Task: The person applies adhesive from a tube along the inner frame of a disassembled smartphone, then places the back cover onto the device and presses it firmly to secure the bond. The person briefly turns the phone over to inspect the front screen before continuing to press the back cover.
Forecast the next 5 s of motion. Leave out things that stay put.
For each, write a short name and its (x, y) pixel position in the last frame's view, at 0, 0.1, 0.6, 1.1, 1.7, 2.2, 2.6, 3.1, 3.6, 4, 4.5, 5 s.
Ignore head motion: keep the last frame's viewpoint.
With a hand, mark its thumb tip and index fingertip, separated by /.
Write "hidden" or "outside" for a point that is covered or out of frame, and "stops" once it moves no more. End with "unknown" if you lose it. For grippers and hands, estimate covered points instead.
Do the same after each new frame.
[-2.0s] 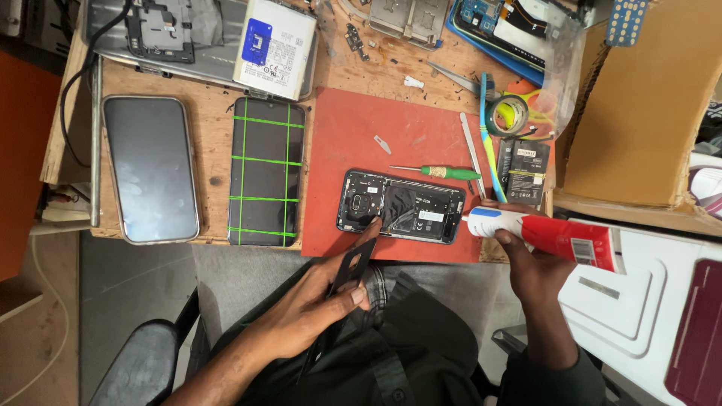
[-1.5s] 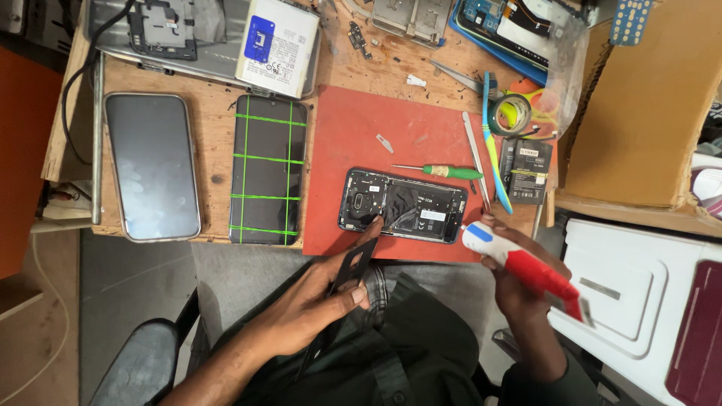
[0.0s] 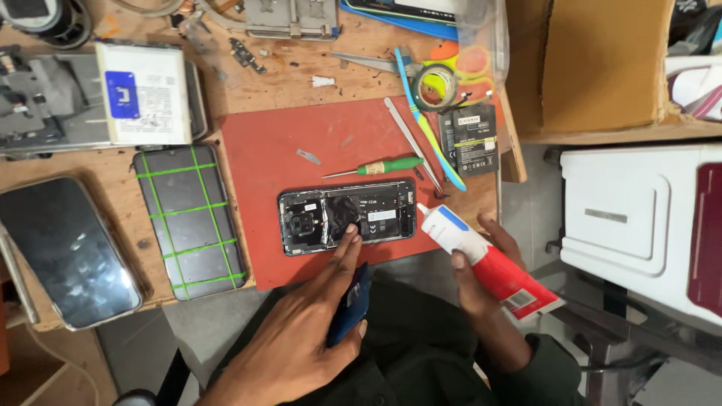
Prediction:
red and white adhesive tube: (489, 262) (482, 260) (464, 256) (455, 265) (454, 290) (456, 305) (452, 311) (512, 234) (393, 241) (388, 244) stops
blue phone back cover: (350, 307) (353, 307) (355, 310) (354, 309) (355, 307) (353, 304) (352, 309) (366, 375) (321, 372) (320, 369) stops
left hand: (358, 328)/(351, 233) (362, 328)/(352, 233) (363, 334)/(352, 239) (363, 336)/(350, 238) (364, 332)/(351, 235) (363, 329)/(348, 235) (358, 332)/(347, 237) outside/(362, 299) outside/(302, 317) (315, 400)/(303, 315) stops
right hand: (456, 253)/(486, 219) (450, 252)/(478, 219) (434, 245)/(464, 214) (430, 250)/(454, 223) (430, 268)/(452, 249) (429, 284)/(451, 260) (427, 293)/(449, 271) (517, 257)/(478, 216) (350, 249)/(347, 224) (345, 252)/(343, 228) stops

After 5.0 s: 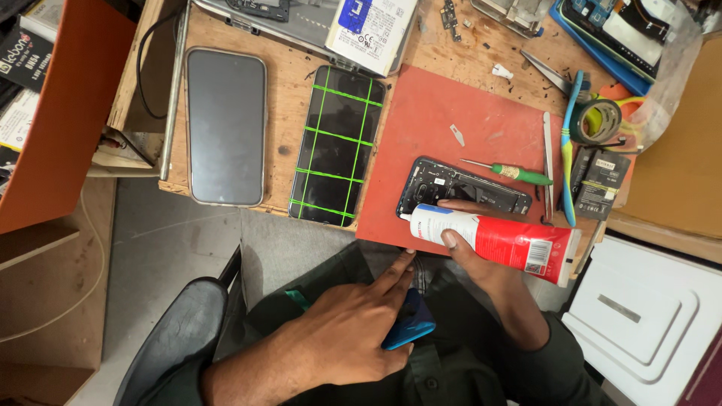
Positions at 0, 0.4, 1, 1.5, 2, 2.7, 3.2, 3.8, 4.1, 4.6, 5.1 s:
red and white adhesive tube: (491, 238) (497, 240) (504, 240) (496, 242) (505, 248) (519, 256) (529, 266) (546, 273) (554, 275) (568, 279) (577, 281)
right hand: (446, 233)/(449, 210) (450, 235)/(451, 212) (458, 234)/(457, 212) (450, 236)/(450, 214) (461, 241)/(460, 215) (473, 244)/(472, 221) (479, 253)/(486, 228) (500, 262)/(504, 235) (506, 261)/(508, 236) (521, 263)/(523, 240) (530, 264)/(532, 242)

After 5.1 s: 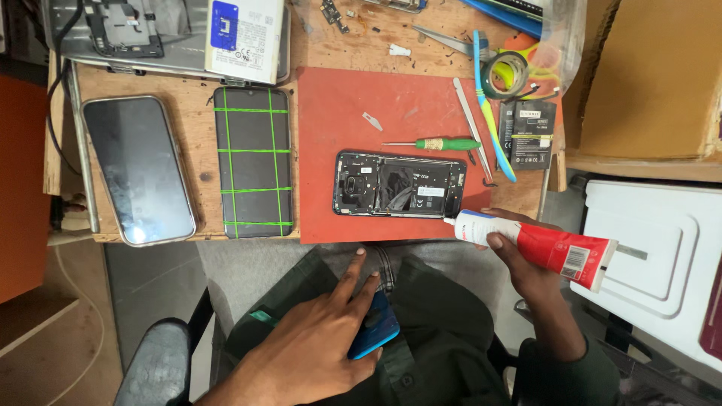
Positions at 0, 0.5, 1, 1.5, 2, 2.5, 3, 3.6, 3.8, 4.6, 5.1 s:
red and white adhesive tube: (534, 242) (542, 242) (555, 239) (480, 110) (408, 48) stops
blue phone back cover: (375, 328) (375, 327) (375, 329) (375, 330) (373, 327) (372, 329) (372, 328) (365, 332) (351, 313) (424, 186) (393, 186)
left hand: (370, 358)/(370, 278) (372, 358)/(368, 278) (370, 359)/(367, 278) (369, 360)/(368, 280) (366, 360)/(363, 282) (367, 362)/(365, 282) (364, 361)/(364, 283) (357, 370)/(381, 285) (347, 356)/(380, 284) (308, 249)/(300, 205) (318, 235)/(310, 187)
right hand: (490, 236)/(490, 213) (501, 233)/(495, 223) (511, 230)/(511, 216) (460, 146)/(470, 90) (398, 204)/(405, 150) (392, 224)/(392, 156) (363, 221)/(357, 156) (394, 239)/(420, 170) (434, 270)/(413, 278) (434, 226)/(430, 188) (411, 228)/(399, 196)

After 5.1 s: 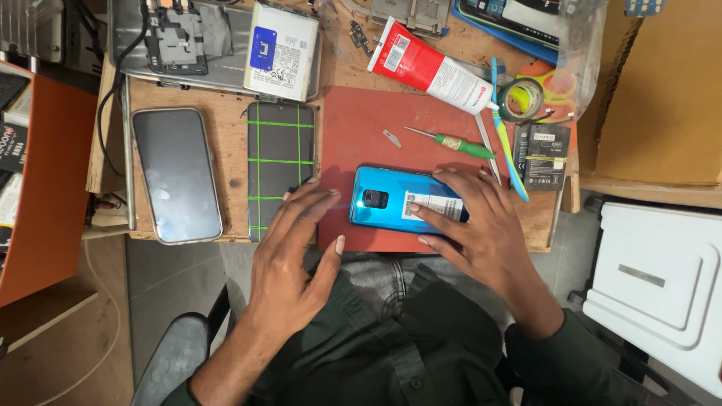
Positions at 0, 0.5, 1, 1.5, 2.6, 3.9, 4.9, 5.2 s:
smartphone body with removable back: (411, 202) (412, 200) (413, 201) (434, 217) (445, 239) (412, 246) (444, 240) (443, 242)
blue phone back cover: (411, 200) (411, 199) (410, 199) (428, 223) hidden (384, 235) (430, 229) (428, 231)
left hand: (337, 242)/(333, 197) (351, 246)/(351, 205) (371, 225)/(381, 171) (380, 218)/(388, 200) (385, 276)/(348, 187) (393, 250)/(389, 231) (405, 266)/(401, 242) (405, 266)/(400, 244)
right hand: (426, 241)/(416, 210) (426, 241)/(415, 206) (432, 238)/(422, 206) (450, 230)/(459, 205) (476, 275)/(483, 286) (435, 240)/(420, 229) (443, 236)/(449, 237) (446, 236)/(446, 236)

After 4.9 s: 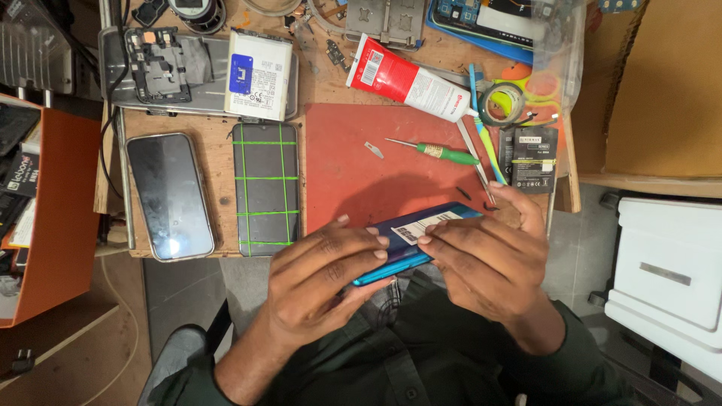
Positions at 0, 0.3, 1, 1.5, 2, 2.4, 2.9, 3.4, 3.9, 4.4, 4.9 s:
smartphone body with removable back: (408, 250) (406, 253) (407, 254) (395, 262) (389, 251) (385, 256) (383, 252) (382, 251) (402, 252) (489, 298) (480, 293)
blue phone back cover: (408, 238) (406, 240) (407, 242) (395, 254) (389, 246) (383, 252) (379, 249) (382, 247) (403, 241) (490, 291) (481, 287)
left hand: (385, 275)/(378, 252) (384, 276)/(377, 254) (385, 270)/(383, 255) (386, 270)/(378, 250) (366, 260)/(356, 242) (370, 262)/(359, 244) (368, 259)/(363, 241) (364, 258)/(355, 242) (362, 257)/(349, 245) (473, 294)/(493, 275) (467, 297)/(470, 273)
right hand: (424, 244)/(429, 245) (426, 244)/(425, 245) (429, 253)/(423, 247) (411, 260)/(414, 246) (432, 249)/(438, 232) (437, 255)/(407, 249) (441, 257)/(394, 241) (426, 249)/(428, 229) (464, 237)/(470, 225) (530, 306)/(548, 290) (504, 301)/(530, 279)

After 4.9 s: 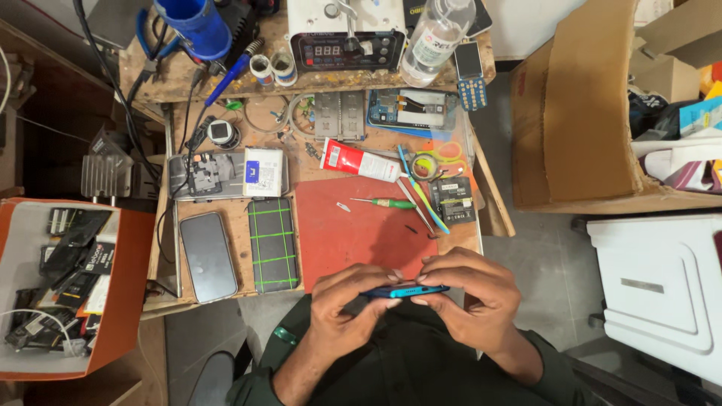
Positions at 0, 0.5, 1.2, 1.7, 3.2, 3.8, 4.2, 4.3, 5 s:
smartphone body with removable back: (397, 292) (362, 291) (356, 295) (343, 288) (384, 296) (374, 282) (351, 268) stops
blue phone back cover: (397, 288) (362, 287) (356, 292) (342, 285) (384, 292) (374, 280) (351, 266) stops
left hand: (390, 297)/(388, 279) (386, 299)/(385, 282) (378, 305)/(382, 287) (375, 306)/(376, 292) (388, 305)/(378, 302) (387, 274)/(372, 264) (382, 250)/(368, 241) stops
right hand: (415, 296)/(425, 277) (399, 308)/(400, 293) (406, 323)/(420, 306) (457, 277)/(431, 215) (386, 297)/(405, 236) (396, 256)/(401, 222) (421, 270)/(423, 243) (418, 278)/(421, 246) (433, 244)/(434, 232)

